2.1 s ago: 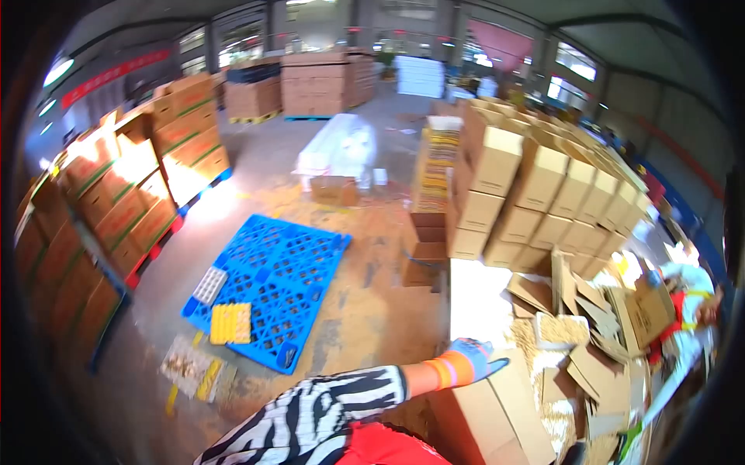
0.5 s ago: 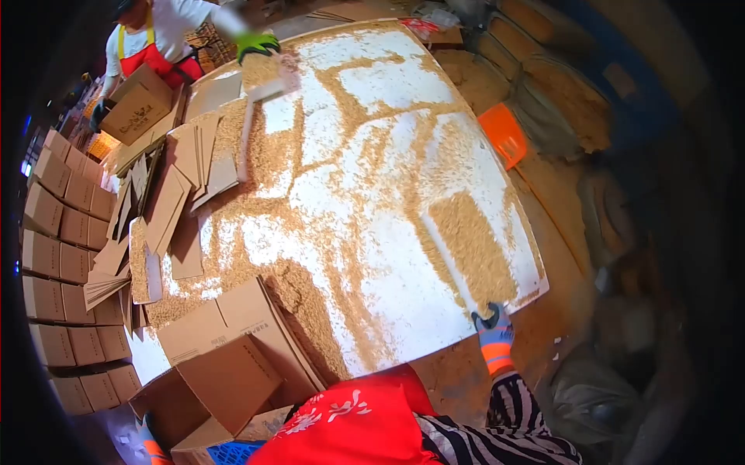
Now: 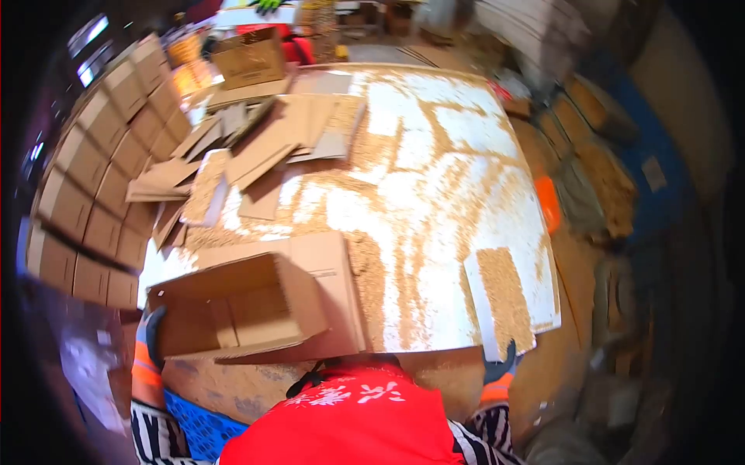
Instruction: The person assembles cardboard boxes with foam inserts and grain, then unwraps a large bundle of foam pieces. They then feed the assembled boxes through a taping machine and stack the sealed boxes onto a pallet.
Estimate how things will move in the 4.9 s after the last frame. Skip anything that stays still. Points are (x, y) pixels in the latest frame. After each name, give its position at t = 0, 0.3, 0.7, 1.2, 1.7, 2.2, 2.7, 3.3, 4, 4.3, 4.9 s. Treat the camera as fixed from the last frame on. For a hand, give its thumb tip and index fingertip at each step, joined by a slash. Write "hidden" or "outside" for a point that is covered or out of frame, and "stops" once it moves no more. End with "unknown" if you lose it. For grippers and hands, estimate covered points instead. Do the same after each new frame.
open brown cardboard box: (233, 308) (242, 319) (247, 356) (230, 349) (242, 331) (244, 333) (245, 331) (237, 310) (251, 305) (241, 325) (235, 336)
white foam tray filled with grain: (501, 302) (411, 241) (200, 312) (208, 317) (245, 312) (243, 321) (240, 319) (244, 306) (248, 299) (220, 311) hidden
white foam tray filled with grain: (335, 128) (335, 128) (335, 128) (335, 128) (335, 128) (323, 119) (304, 119) (456, 272) (456, 273) (257, 239) (208, 304)
left hand: (159, 311)/(164, 300) (155, 299)/(163, 286) (155, 300)/(165, 286) (149, 309)/(154, 292) (155, 305)/(159, 295) (148, 307)/(155, 300) (149, 302)/(156, 294) (160, 293)/(162, 286) (166, 283)/(166, 274) (165, 288)/(167, 277) (156, 293)/(154, 278)
right hand: (514, 343)/(518, 336) (497, 309)/(479, 286) (251, 328)/(258, 256) (258, 315)/(280, 282) (352, 173)/(366, 154) (318, 129)/(328, 127) (307, 150)/(297, 143) (479, 322)/(471, 320) (499, 335)/(489, 313) (368, 289)/(364, 260) (248, 308)/(288, 284)

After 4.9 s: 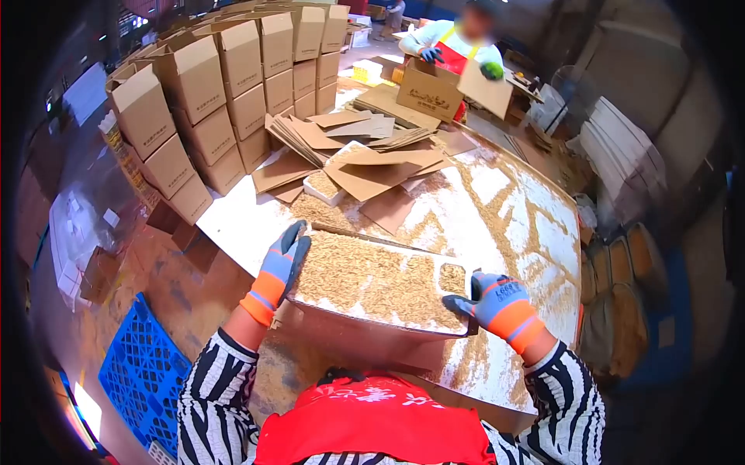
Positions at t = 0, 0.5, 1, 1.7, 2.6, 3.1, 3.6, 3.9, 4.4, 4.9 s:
open brown cardboard box: (375, 320) (392, 268) (376, 284) (380, 304) (372, 299) (369, 299) (371, 297) (376, 294) (386, 298) (392, 291)
white foam tray filled with grain: (382, 282) (413, 269) (376, 285) (389, 287) (363, 289) (367, 289) (365, 289) (339, 302) (443, 308) hidden
single cardboard liner sheet: (363, 179) (363, 179) (367, 174) (449, 204) (355, 244) (368, 237) (352, 242) (346, 270) (384, 298) (410, 291)
left hand: (310, 240)/(303, 224) (412, 278)/(419, 257) (396, 298)/(387, 287) (407, 231)/(408, 226) (314, 252)/(309, 236) (312, 252)/(307, 237) (314, 248)/(309, 234) (308, 250)/(305, 236) (330, 284)/(324, 263) (299, 262)/(307, 262)
right hand: (448, 303)/(478, 297) (466, 213)/(461, 207) (388, 190)/(376, 178) (516, 209)/(502, 165) (397, 250)/(400, 246) (409, 243)/(413, 235) (389, 250)/(383, 246) (378, 301)/(371, 275) (490, 279)/(490, 241) (454, 304)/(458, 281)

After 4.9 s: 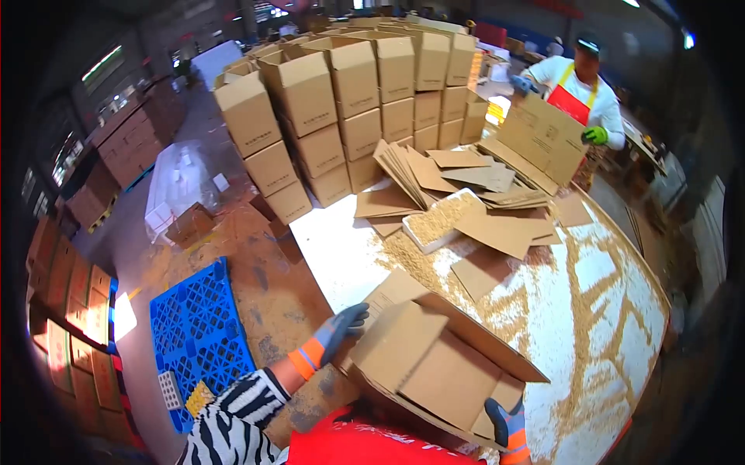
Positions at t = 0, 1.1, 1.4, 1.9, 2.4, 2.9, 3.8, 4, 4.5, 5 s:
open brown cardboard box: (436, 366) (333, 235) (324, 228) stops
single cardboard liner sheet: (448, 378) (319, 223) (311, 217) stops
stack of flattened printed cartons: hidden (382, 314) (382, 314) (382, 314) (382, 314) (420, 352) (415, 365) (411, 361) (383, 372) (386, 374)
left hand: (355, 309)/(367, 309) (273, 225)/(277, 221) (264, 201)/(280, 197) (266, 200)/(277, 204) (294, 251)/(303, 251) (367, 310)/(360, 296) (354, 325)/(343, 317) (351, 329)/(350, 323) (317, 345)/(329, 351) (317, 355)/(327, 352)
right hand: (489, 403)/(507, 380) (356, 262)/(379, 258) (344, 253)/(375, 254) (340, 243)/(372, 252) (391, 328)/(417, 315) (472, 407)/(483, 404) (467, 413)/(480, 404) (463, 407)/(472, 398) (442, 415)/(459, 413) (449, 417)/(447, 413)

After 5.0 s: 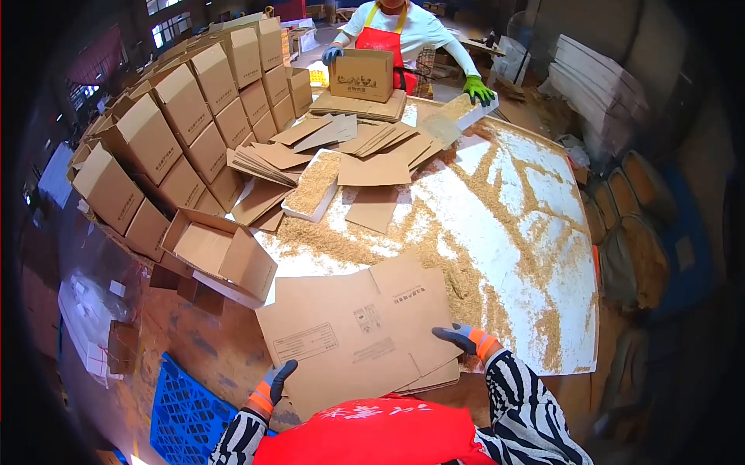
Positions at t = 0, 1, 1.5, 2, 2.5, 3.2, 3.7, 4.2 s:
stack of flattened printed cartons: (359, 335) (378, 323) (350, 308) (360, 311) (383, 305) (389, 260) (398, 202) (430, 182)
left hand: (294, 363)/(300, 356) (306, 357)/(304, 333) (294, 327)/(287, 306) (293, 320)/(307, 306) (319, 302)/(331, 296) (317, 257)/(323, 260) (290, 199)/(325, 195) (328, 269)/(318, 254)
right hand: (439, 331)/(435, 331) (468, 330)/(461, 313) (451, 289)/(431, 290) (467, 322)/(458, 320) (475, 339)/(464, 337) (472, 291)/(462, 292) (466, 265)/(447, 261) (481, 232)/(463, 225)

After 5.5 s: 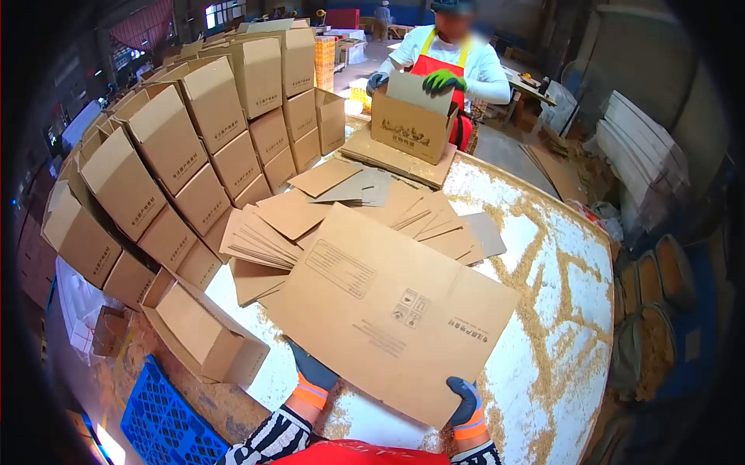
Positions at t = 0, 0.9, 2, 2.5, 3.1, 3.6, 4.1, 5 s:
stack of flattened printed cartons: (393, 312) (416, 235) (394, 209) (394, 139) (401, 145) stops
loose pile of cardboard sheets: (314, 221) (314, 221) (314, 221) (314, 221) (314, 221) (314, 221) (349, 203) (325, 189)
left hand: (327, 335)/(326, 316) (312, 360)/(294, 340) (312, 360)/(296, 340) (312, 361)/(297, 341) (311, 360)/(298, 338) (306, 348)/(286, 329) (253, 256)/(254, 254) (329, 215)/(337, 224)
right hand: (453, 382)/(452, 360) (467, 289)/(455, 277) (449, 256)/(437, 246) (449, 162)/(442, 159) (450, 152)/(446, 151) (499, 236)/(520, 235) (452, 234)/(444, 230) (367, 211)/(355, 209)

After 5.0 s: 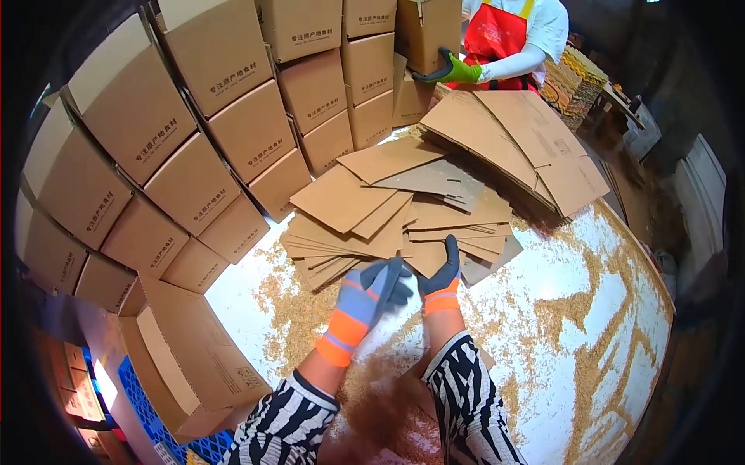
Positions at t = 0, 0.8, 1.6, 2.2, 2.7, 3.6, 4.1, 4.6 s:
loose pile of cardboard sheets: (396, 212) (435, 276) (410, 347) (467, 363) hidden (105, 392) (113, 300) (149, 264)
left hand: (394, 259)/(403, 267) (442, 291)/(435, 256) (457, 413)/(452, 364) outside unknown
right hand: (450, 239)/(431, 229) (435, 347)/(464, 324) (421, 393)/(448, 372) (437, 415)/(478, 396) unknown

